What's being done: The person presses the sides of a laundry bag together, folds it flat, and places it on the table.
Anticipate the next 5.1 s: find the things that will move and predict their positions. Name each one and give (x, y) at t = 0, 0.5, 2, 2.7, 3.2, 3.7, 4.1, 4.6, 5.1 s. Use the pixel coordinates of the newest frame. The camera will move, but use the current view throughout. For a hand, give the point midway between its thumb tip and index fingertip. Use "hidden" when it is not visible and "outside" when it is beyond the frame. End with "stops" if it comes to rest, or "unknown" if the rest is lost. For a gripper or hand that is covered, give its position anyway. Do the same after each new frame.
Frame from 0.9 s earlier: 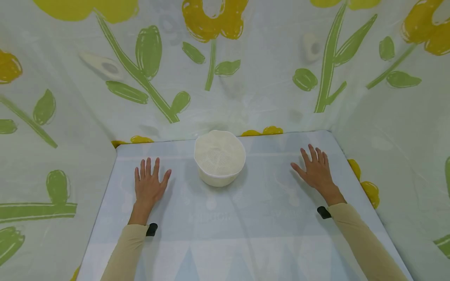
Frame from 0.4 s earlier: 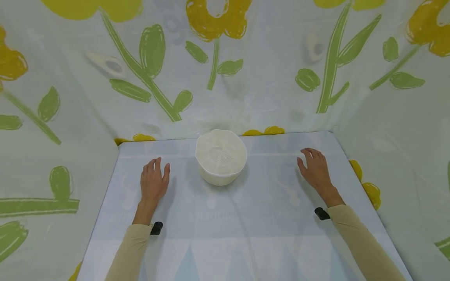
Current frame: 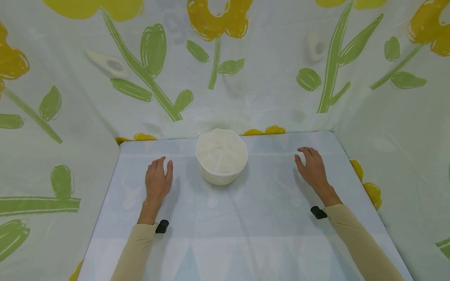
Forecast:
round white mesh laundry bag: (221, 155) (221, 155) (221, 155) (222, 155) (225, 156) (229, 160) (232, 163) (238, 169) (241, 174)
left hand: (166, 161) (171, 157) (192, 150) (197, 150) (201, 153) (204, 156) (207, 160) (211, 165) (214, 171)
right hand: (297, 154) (290, 152) (259, 149) (245, 153) (247, 153) (251, 156) (255, 158) (260, 164) (264, 169)

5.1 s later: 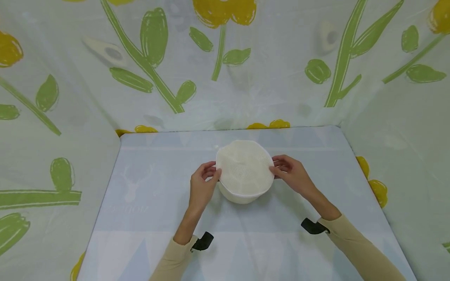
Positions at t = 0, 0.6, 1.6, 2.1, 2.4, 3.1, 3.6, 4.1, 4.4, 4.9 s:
round white mesh laundry bag: (245, 170) (245, 174) (242, 178) (242, 179) (241, 181) stops
left hand: (217, 166) (220, 170) (218, 174) (218, 177) (218, 178) (217, 179) (225, 181) (230, 185) stops
right hand: (269, 165) (269, 168) (264, 173) (263, 176) (262, 177) (260, 178) (258, 178) (252, 184) stops

